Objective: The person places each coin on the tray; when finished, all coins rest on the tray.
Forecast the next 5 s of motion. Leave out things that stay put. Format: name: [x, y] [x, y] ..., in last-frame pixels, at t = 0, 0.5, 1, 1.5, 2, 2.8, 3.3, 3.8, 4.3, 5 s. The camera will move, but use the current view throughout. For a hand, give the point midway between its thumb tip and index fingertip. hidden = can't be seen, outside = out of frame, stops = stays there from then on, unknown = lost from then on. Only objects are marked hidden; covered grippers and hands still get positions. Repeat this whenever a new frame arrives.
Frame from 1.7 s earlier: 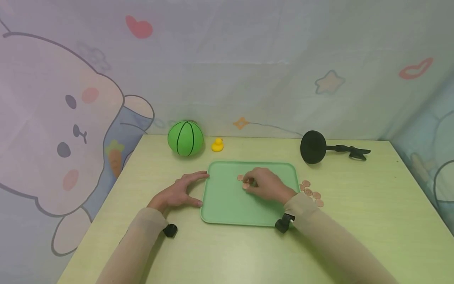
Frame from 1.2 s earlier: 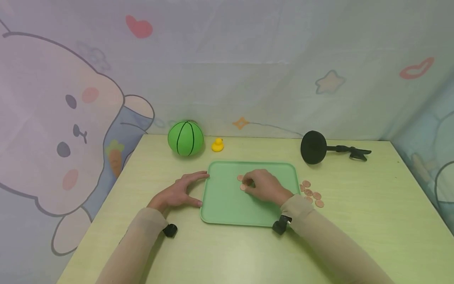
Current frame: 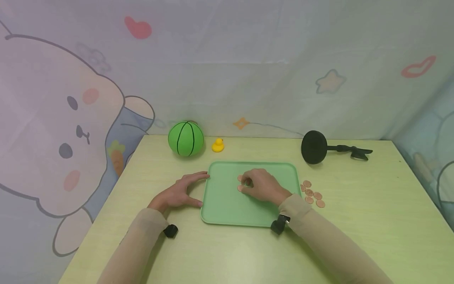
right hand: [238, 184] [258, 177] [282, 174] [301, 176] [299, 181] stops

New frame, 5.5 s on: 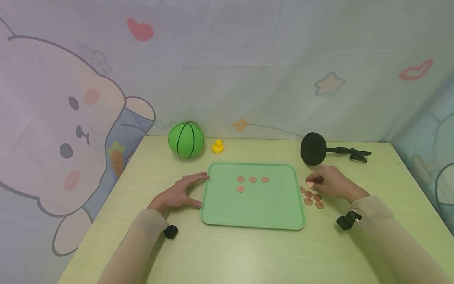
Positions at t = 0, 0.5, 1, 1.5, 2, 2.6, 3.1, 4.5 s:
copper coin: [310, 185] [311, 184] [302, 180] [283, 181] [265, 186] [258, 190] [255, 190] [252, 190]
right hand: [302, 182] [303, 182] [294, 179] [277, 179] [260, 184] [253, 187] stops

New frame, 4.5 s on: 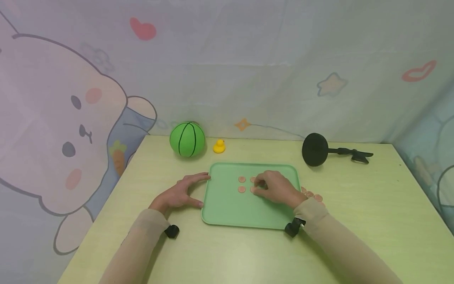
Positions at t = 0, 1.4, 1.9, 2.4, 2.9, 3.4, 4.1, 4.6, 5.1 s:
right hand: [251, 187] [298, 183] [308, 191] [310, 190] stops

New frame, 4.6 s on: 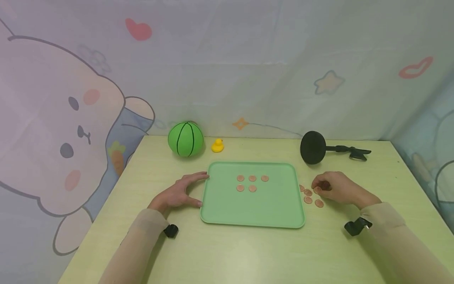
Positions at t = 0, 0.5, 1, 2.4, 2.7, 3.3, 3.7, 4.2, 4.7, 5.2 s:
copper coin: [317, 190] [318, 188] [321, 189] [288, 183] [280, 184] [271, 187] [268, 188] stops
right hand: [308, 187] [309, 186] [312, 187] [281, 182] [274, 182] [265, 185] [263, 186] stops

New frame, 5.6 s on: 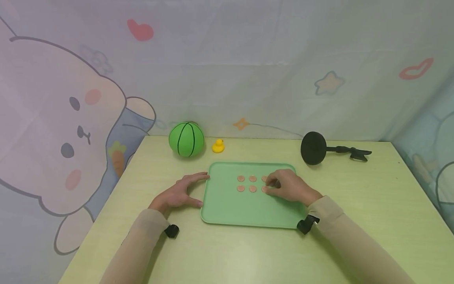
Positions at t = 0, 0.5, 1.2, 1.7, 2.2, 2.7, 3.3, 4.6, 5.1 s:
right hand: [262, 186] [279, 180] [304, 190] [308, 197] stops

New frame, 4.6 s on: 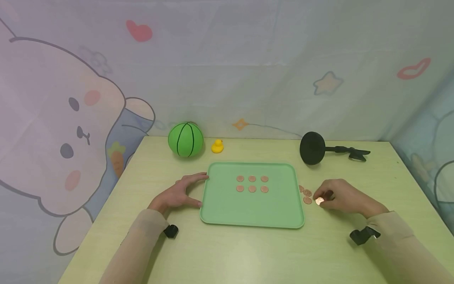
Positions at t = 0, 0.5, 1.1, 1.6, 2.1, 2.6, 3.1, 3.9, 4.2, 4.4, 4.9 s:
copper coin: [319, 201] [320, 201] [314, 197] [303, 188] [288, 184] [270, 188] [258, 193] [246, 196] stops
right hand: [310, 198] [311, 198] [306, 195] [295, 188] [281, 184] [265, 187] [254, 192] [242, 195] stops

